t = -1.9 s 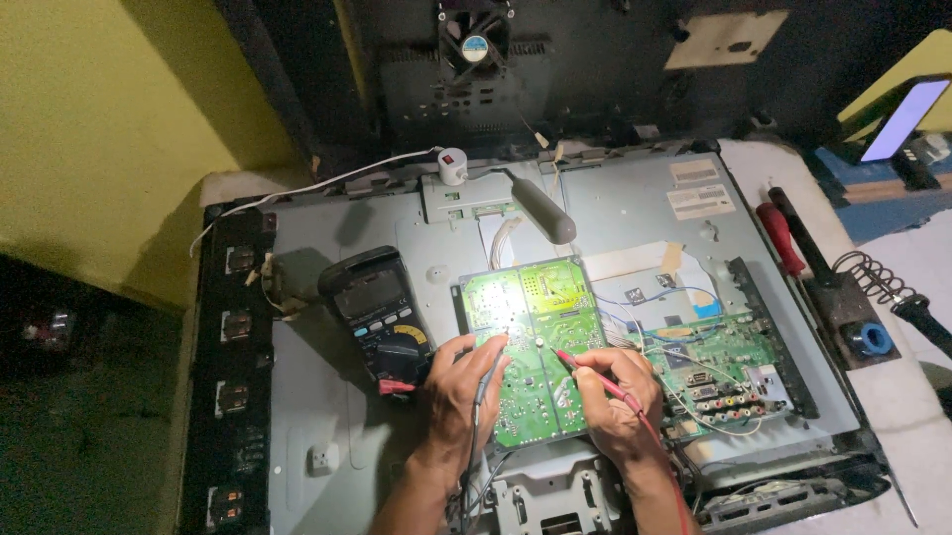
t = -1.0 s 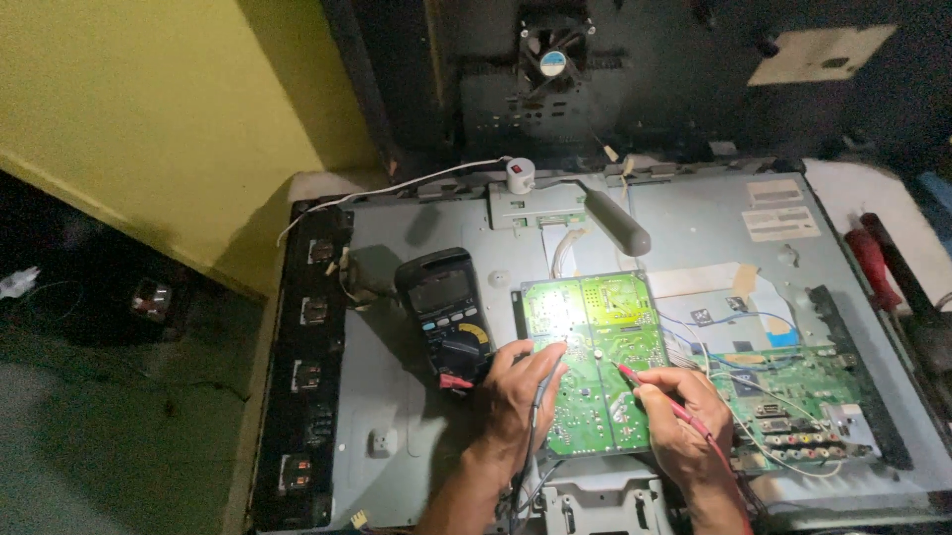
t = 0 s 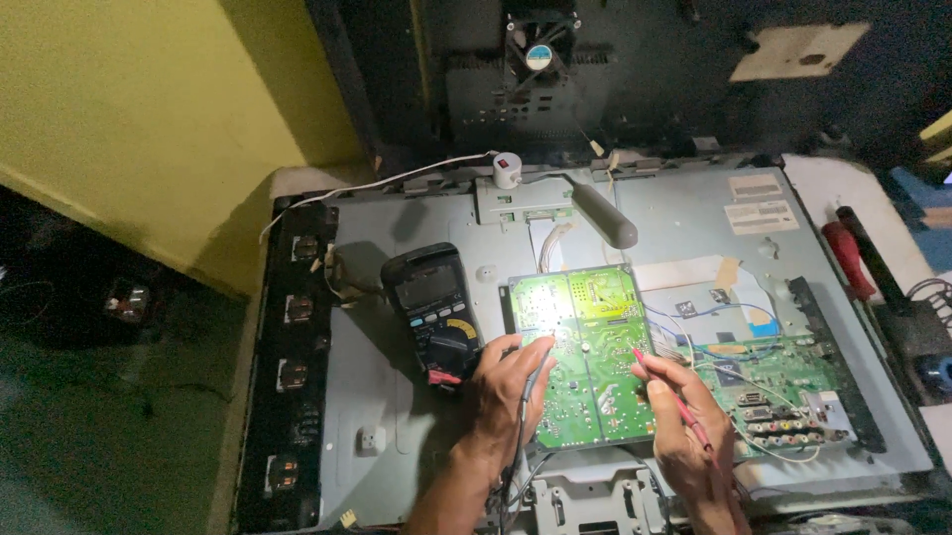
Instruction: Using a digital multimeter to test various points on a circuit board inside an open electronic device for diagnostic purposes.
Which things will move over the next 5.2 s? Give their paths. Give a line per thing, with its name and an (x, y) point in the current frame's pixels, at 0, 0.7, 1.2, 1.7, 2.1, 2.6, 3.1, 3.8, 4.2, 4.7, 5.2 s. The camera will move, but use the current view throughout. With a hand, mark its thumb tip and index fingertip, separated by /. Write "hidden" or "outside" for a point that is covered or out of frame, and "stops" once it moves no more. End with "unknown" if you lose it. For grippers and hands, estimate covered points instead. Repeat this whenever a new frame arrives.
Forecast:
red multimeter probe: (672, 395) (661, 397) (661, 397) (652, 406) (658, 528) (654, 447) (680, 402) (693, 429) stops
black multimeter probe: (534, 373) (390, 355) (387, 360) (511, 397) (522, 383) (510, 380) (502, 376) (541, 407) (545, 410) (530, 415) (524, 417)
left hand: (549, 362)/(553, 339) (418, 324)/(406, 320) (412, 331)/(400, 324) (536, 385)/(531, 368) (543, 376)/(544, 357) (534, 374)/(538, 361) (530, 368)/(530, 364) (573, 412)/(566, 400) (576, 416)/(577, 398) (555, 412)/(553, 409) (547, 411)/(544, 411)
right hand: (657, 386)/(643, 361) (651, 393)/(641, 364) (651, 393)/(642, 364) (641, 400)/(632, 386) (696, 514)/(657, 489) (675, 505)/(640, 485) (662, 394)/(654, 379) (682, 420)/(674, 405) stops

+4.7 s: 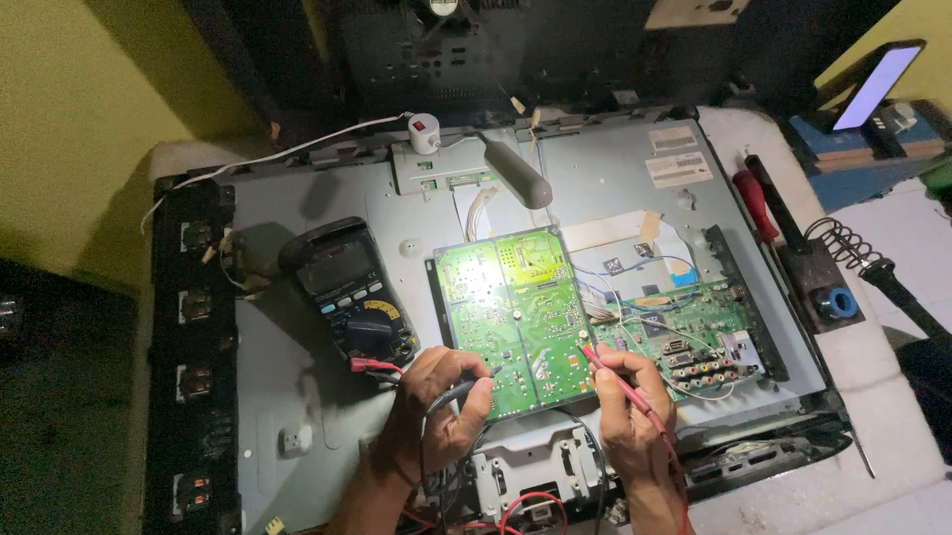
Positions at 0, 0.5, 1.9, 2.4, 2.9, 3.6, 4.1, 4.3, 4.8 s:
red multimeter probe: (622, 383) (619, 383) (617, 383) (615, 382) (614, 381) (615, 383) (613, 382) (613, 383) (586, 386)
black multimeter probe: (460, 391) (453, 394) (451, 395) (425, 361) (422, 351) (440, 343) stops
left hand: (485, 385)/(483, 382) (477, 384)/(474, 385) (476, 382)/(473, 382) (445, 352)/(442, 346) (440, 344)/(440, 332) (458, 339)/(457, 321) stops
right hand: (606, 374)/(602, 362) (605, 374)/(600, 360) (604, 375)/(599, 361) (603, 375)/(598, 361) (602, 375)/(598, 362) (603, 376)/(597, 363) (603, 377)/(598, 363) (602, 377)/(597, 363) (569, 378)/(563, 364)

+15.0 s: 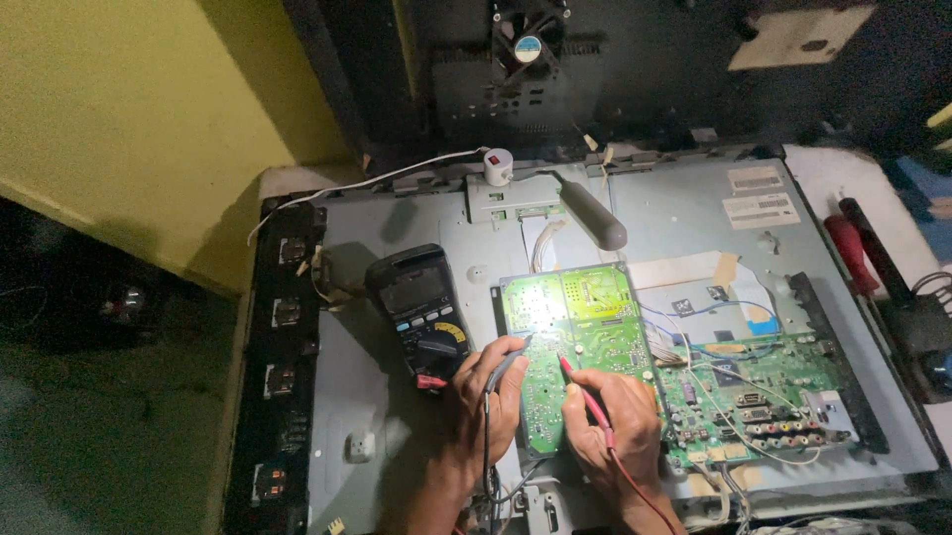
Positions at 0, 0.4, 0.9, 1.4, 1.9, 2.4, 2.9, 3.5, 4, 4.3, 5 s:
red multimeter probe: (586, 395) (585, 395) (586, 397) (588, 396) (589, 399) (588, 397) (592, 407) (598, 407) (613, 402) (603, 402) (600, 402)
right hand: (572, 390)/(572, 380) (572, 391)/(571, 379) (571, 392)/(571, 379) (574, 392)/(573, 380) (572, 391)/(572, 380) (571, 393)/(572, 380) (576, 397)/(577, 388) (582, 397)/(583, 391) (596, 389)/(592, 380) (584, 390)/(582, 379) (581, 391)/(581, 381)

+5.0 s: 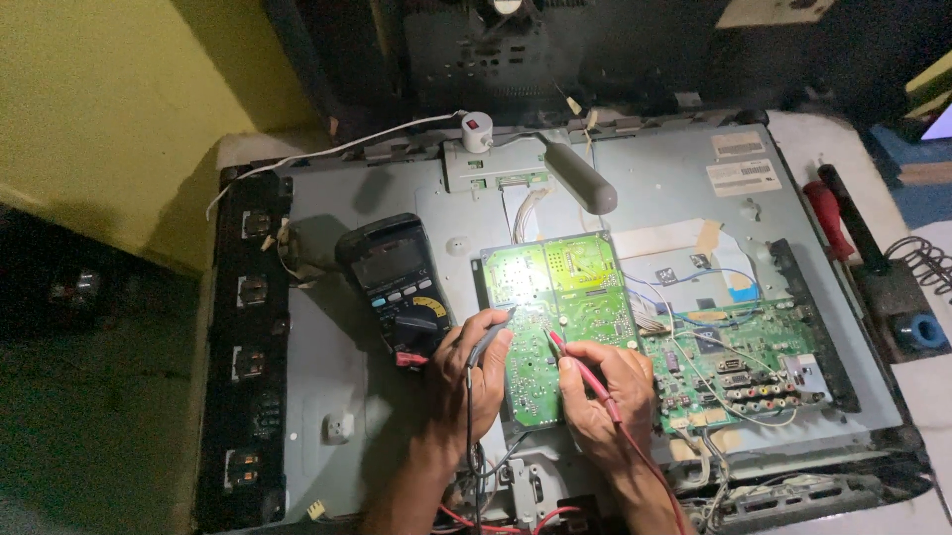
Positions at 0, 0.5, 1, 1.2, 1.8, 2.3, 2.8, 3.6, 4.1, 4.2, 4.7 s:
red multimeter probe: (585, 372) (587, 373) (587, 372) (587, 373) (569, 335) stops
right hand: (566, 362)/(565, 351) (568, 362)/(567, 352) (568, 363)/(567, 354) (568, 363)/(567, 355) (550, 328)/(546, 321) (548, 330)/(544, 323) stops

